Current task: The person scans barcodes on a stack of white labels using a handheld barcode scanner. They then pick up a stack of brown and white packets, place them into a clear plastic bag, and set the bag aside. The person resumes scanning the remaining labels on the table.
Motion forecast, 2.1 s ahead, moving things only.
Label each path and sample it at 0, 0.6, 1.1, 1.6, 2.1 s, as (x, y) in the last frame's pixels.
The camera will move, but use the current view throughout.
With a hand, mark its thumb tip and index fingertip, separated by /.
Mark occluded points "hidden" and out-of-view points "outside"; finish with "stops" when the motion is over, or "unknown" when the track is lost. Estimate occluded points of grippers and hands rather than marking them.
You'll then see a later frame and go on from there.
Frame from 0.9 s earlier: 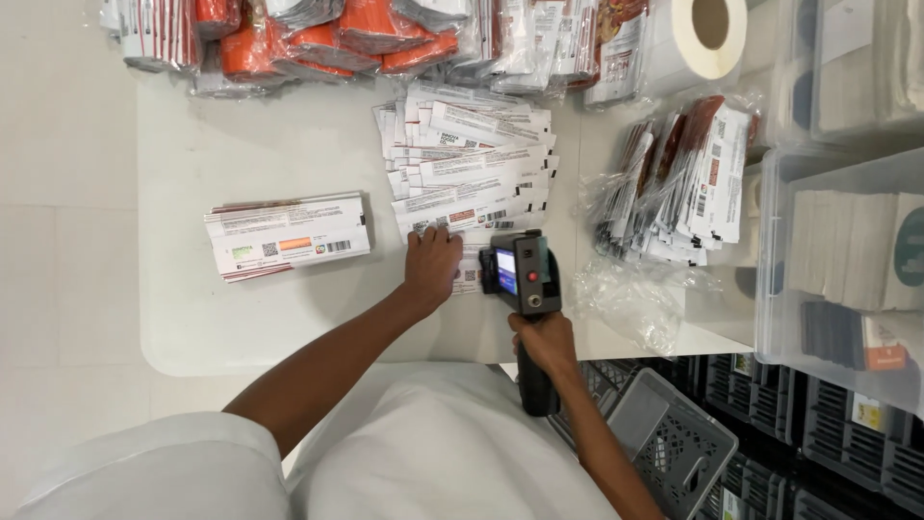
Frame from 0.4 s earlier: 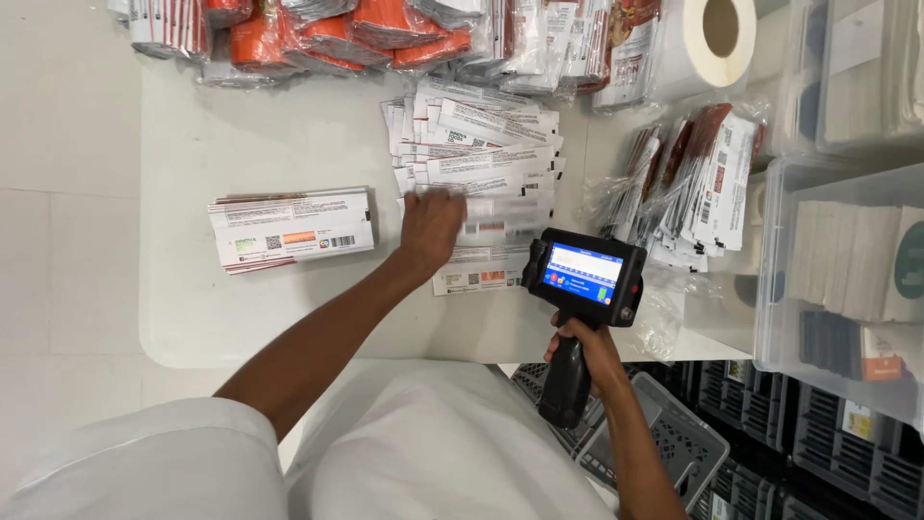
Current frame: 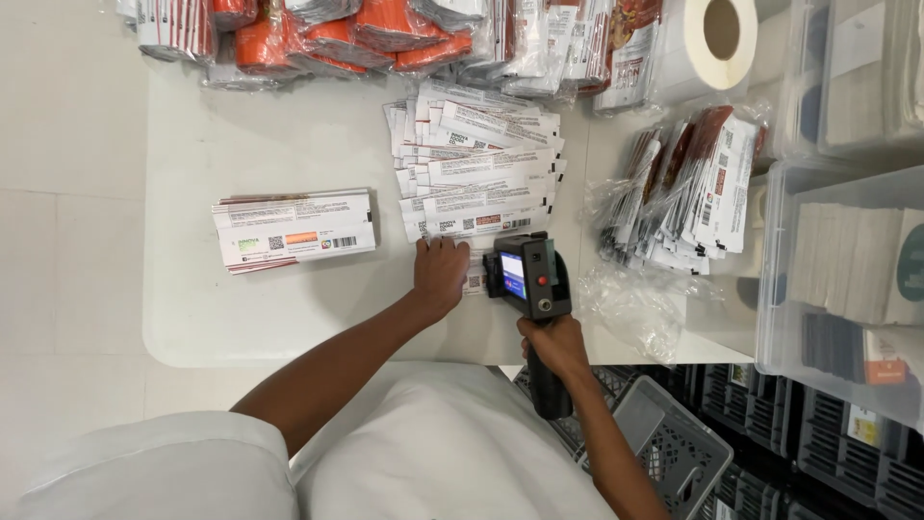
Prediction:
black handheld scanner with screen: (534, 299) (535, 301) (584, 307) (535, 311) (465, 349)
stack of white labels: (294, 230) (294, 230) (294, 230) (298, 236) (352, 278)
white barcode label: (479, 273) (479, 273) (494, 233) stops
left hand: (459, 276)/(456, 263) (453, 277)/(457, 258) (469, 252)/(474, 236) (348, 272)/(330, 189) (367, 324)/(385, 255)
right hand: (516, 326)/(522, 341) (514, 329)/(520, 341) (562, 335)/(561, 345) (513, 343)/(512, 348) (433, 370)/(432, 376)

